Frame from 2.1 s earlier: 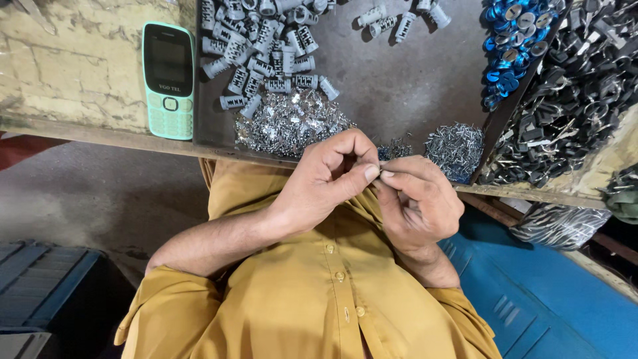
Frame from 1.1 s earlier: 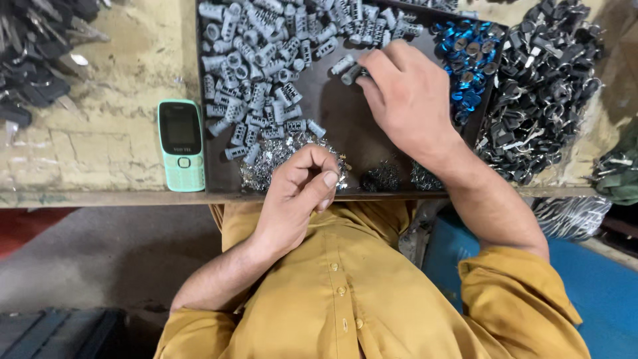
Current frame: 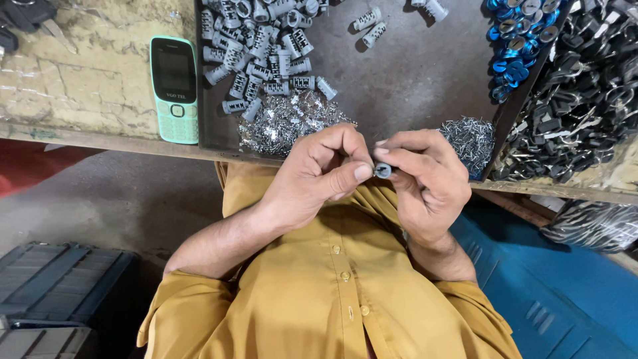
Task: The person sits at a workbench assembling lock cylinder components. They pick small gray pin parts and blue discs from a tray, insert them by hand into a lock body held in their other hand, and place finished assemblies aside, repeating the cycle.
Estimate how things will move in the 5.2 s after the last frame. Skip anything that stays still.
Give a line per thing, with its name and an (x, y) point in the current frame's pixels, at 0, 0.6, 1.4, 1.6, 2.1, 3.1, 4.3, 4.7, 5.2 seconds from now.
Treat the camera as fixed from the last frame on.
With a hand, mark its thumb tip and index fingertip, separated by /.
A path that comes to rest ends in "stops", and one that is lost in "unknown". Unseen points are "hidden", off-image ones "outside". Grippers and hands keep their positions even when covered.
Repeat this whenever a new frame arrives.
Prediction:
gray slotted lock cylinder: (383, 171) (373, 179) hidden hidden hidden hidden (354, 160) (359, 171) hidden
blue lock cap: hidden hidden hidden hidden (455, 51) (367, 170) (368, 163) (370, 173) (375, 170)
pair of black-headed keys: hidden hidden hidden hidden hidden hidden (480, 182) (427, 187) (409, 188)
left hand: (364, 169)/(359, 171) (366, 174)/(346, 171) (337, 148)/(340, 143) (346, 149)/(347, 141) (348, 151)/(351, 143) (371, 180)/(368, 145) (379, 167)/(382, 154) (374, 174)/(379, 160) (364, 174)/(381, 157)
right hand: (384, 163)/(384, 152) (382, 172)/(374, 154) (472, 75)/(480, 66) (480, 60)/(485, 48) (463, 70)/(467, 58) (373, 202)/(380, 169) (491, 173)/(498, 167) (408, 175)/(424, 176) (385, 174)/(405, 174)

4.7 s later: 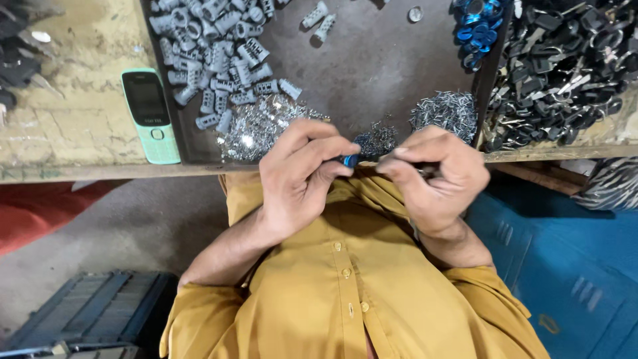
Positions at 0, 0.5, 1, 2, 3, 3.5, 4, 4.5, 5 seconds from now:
gray slotted lock cylinder: (339, 161) hidden hidden (335, 56) stops
blue lock cap: (351, 161) (355, 156) (347, 142) (346, 49) stops
pair of black-headed keys: (411, 166) (393, 169) (368, 141) (368, 32) stops
left hand: (348, 161)/(349, 145) (340, 162)/(349, 141) (334, 147)/(335, 124) (253, 127)/(244, 116) (327, 179)/(319, 175) (323, 170)/(314, 167) (322, 168)/(312, 166) (333, 168)/(324, 165) (367, 166)/(364, 167)
right hand: (384, 156)/(401, 154) (363, 159)/(382, 156) (357, 151)/(367, 127) (323, 107)/(312, 97) (389, 135)/(396, 122) (401, 96)/(402, 89) (398, 100)/(403, 91) (398, 106)/(401, 105) (383, 161)/(386, 158)

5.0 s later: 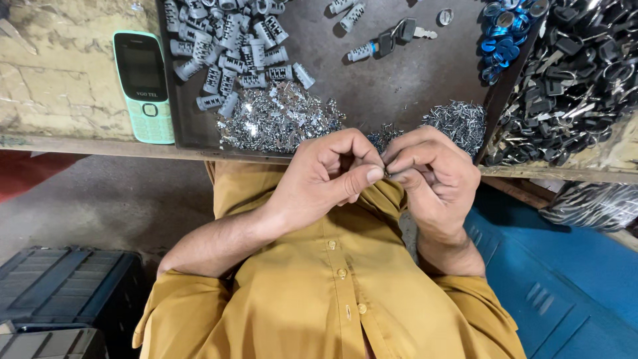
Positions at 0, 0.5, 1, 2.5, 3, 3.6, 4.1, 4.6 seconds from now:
gray slotted lock cylinder: (303, 76) (303, 76) (303, 76) (303, 76) (303, 76) (347, 133) (371, 158) (365, 166)
tiny metal lock part: (386, 174) (381, 171) hidden (386, 167) hidden hidden hidden (354, 163)
left hand: (377, 173)/(372, 173) (374, 174)/(370, 173) (366, 169)/(363, 172) (378, 164)/(376, 168) (318, 149)/(315, 158) (317, 139)/(315, 143) (343, 161)/(339, 163) (348, 165)/(342, 165)
right hand: (394, 169)/(396, 166) (384, 171)/(391, 158) (462, 141)/(470, 137) (383, 167)/(401, 164) (325, 93)/(331, 74) (347, 138)/(353, 124) (372, 154)/(366, 143) (364, 159)/(372, 150)

